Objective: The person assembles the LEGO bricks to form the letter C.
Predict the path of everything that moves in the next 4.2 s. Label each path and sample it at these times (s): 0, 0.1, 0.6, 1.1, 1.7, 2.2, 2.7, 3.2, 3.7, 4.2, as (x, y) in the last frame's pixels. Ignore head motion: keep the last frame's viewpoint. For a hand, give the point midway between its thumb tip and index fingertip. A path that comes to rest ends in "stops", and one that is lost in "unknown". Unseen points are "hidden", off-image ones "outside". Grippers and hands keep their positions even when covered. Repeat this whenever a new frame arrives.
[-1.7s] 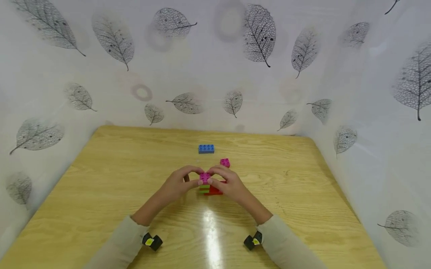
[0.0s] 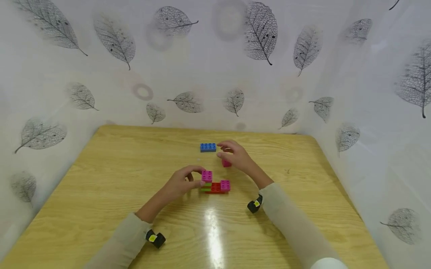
blue 2x4 LEGO brick: (208, 147) (208, 147) (208, 147) (208, 148) (208, 148) (208, 148) (210, 152) (215, 160) (220, 168) (220, 172)
right hand: (217, 150) (215, 148) (210, 145) (209, 146) (208, 147) (208, 148) (211, 154) (217, 162) (222, 171) (221, 176)

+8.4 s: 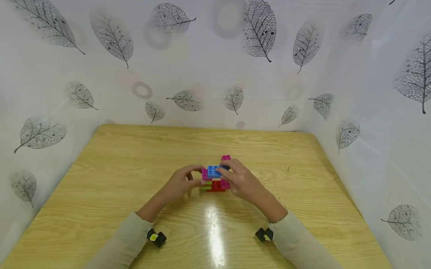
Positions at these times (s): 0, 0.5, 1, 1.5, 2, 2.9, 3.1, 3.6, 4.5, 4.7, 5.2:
pink 2x2 LEGO brick: (226, 158) (226, 158) (226, 158) (226, 158) (226, 158) (226, 158) (227, 160) (226, 160) (227, 164) (229, 167) (230, 174)
right hand: (219, 175) (219, 175) (218, 175) (217, 175) (226, 166) (227, 158) (227, 160) (226, 161) (226, 167) (227, 171) (229, 178)

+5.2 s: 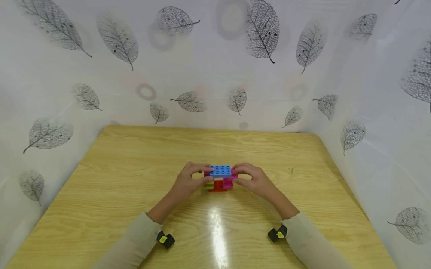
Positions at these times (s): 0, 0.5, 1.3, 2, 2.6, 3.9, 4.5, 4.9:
left hand: (213, 175) (213, 175) (213, 176) (213, 175) (213, 175) (214, 176) (214, 174) (206, 170)

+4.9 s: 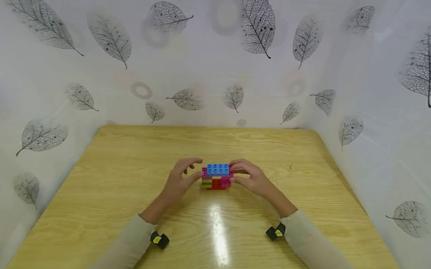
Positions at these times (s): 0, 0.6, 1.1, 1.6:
blue 2x4 LEGO brick: (218, 170) (218, 168) (217, 155) (217, 154)
pink 2x2 LEGO brick: (230, 174) (230, 172) (227, 161) (226, 159)
pink 2x2 LEGO brick: (205, 174) (205, 172) (207, 161) (207, 160)
left hand: (203, 169) (205, 174) (205, 160) (206, 159)
right hand: (230, 177) (230, 175) (228, 161) (227, 159)

